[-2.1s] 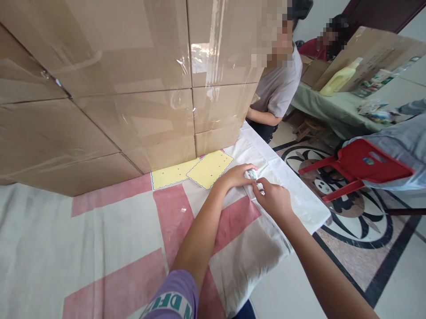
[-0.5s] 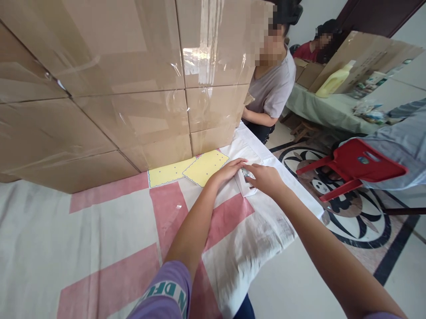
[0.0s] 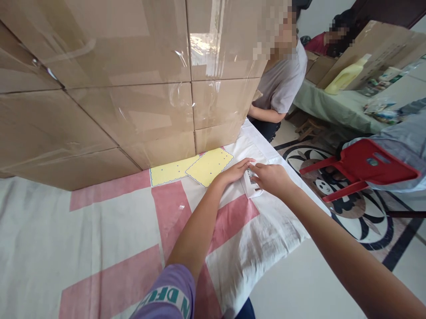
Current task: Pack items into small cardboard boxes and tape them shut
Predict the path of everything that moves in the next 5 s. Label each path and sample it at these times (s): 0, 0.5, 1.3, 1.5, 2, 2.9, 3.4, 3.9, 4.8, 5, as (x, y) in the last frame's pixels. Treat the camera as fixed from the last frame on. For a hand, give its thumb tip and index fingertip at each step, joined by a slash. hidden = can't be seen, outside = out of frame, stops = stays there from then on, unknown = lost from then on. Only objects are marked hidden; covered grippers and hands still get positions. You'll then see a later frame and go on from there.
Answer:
small white tape dispenser: (250, 182) (245, 186) (246, 188) (246, 187) (245, 187) (247, 188) (246, 186) (248, 185) (245, 190) (245, 190)
left hand: (250, 162)/(257, 162) (247, 157)/(257, 163) (251, 160)/(256, 171) (251, 159)/(257, 171) (248, 158)/(257, 171) (247, 159)/(256, 172) (245, 161)/(254, 169) (243, 153)/(253, 165) (227, 205)/(230, 203) (217, 215)/(220, 214)
right hand: (254, 177)/(251, 166) (248, 178)/(250, 174) (251, 179)/(250, 172) (251, 179)/(251, 172) (250, 179)/(250, 173) (249, 178)/(249, 174) (249, 179)/(250, 176) (251, 180)/(252, 177) (249, 181)/(252, 175) (249, 179)/(250, 173)

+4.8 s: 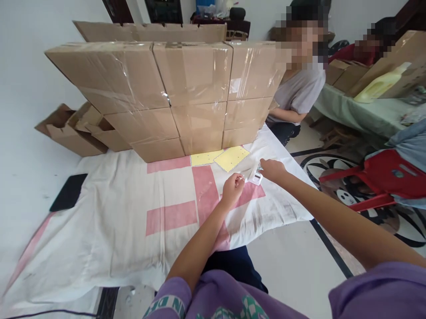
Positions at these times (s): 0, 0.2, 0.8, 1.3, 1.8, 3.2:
left hand: (242, 180)/(244, 180) (235, 184)/(237, 185) (261, 169)/(263, 162) (261, 170)/(262, 166) (260, 170)/(264, 162) (105, 222)/(109, 217)
right hand: (260, 170)/(263, 166) (260, 168)/(262, 165) (261, 169)/(264, 164) (268, 170)/(264, 166) (261, 183)/(258, 183) (233, 210)/(233, 200)

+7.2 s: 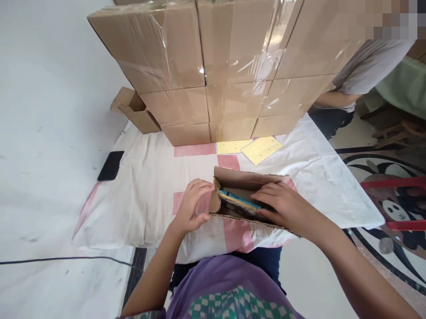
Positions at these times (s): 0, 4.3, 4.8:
small open cardboard box: (250, 200) (227, 198) (227, 198)
colorful cartoon pencil pouch: (240, 204) (230, 200) (230, 200)

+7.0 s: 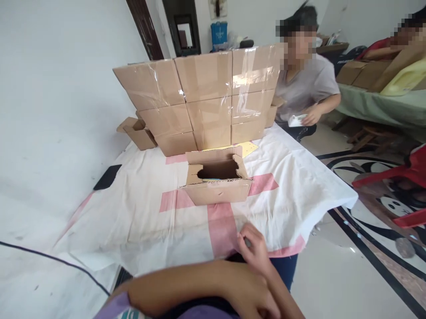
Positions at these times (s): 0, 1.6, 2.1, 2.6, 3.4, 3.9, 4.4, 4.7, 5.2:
small white tape dispenser: (297, 121) (285, 154) (275, 158) (273, 163) (273, 163) (274, 164) (274, 163) (274, 163) (272, 159)
right hand: (238, 235)/(241, 245) (280, 150)/(295, 153) (270, 158)/(278, 150) (273, 175)/(281, 173) (281, 183)/(282, 185) (279, 183)/(278, 187) (280, 181)/(278, 185) (287, 197)/(285, 195) (274, 170)/(281, 172)

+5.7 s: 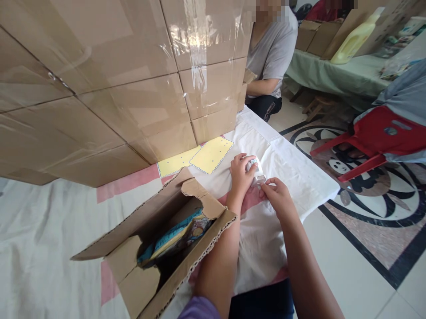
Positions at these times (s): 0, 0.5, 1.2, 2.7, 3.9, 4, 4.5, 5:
small open cardboard box: (165, 246) (165, 246) (165, 246) (165, 246) (165, 246) (172, 239) (175, 227) (179, 224)
strip of clear tape: (260, 181) (260, 182) (260, 186) outside outside outside (179, 288) (170, 267)
left hand: (255, 164)/(256, 159) (252, 161)/(255, 157) (256, 165)/(256, 156) outside outside outside/(112, 260) (138, 263)/(116, 224) (142, 260)/(127, 229)
right hand: (259, 183)/(267, 185) (260, 183)/(264, 188) (259, 187)/(262, 200) outside outside outside (181, 305)/outside (185, 263)/(183, 275)

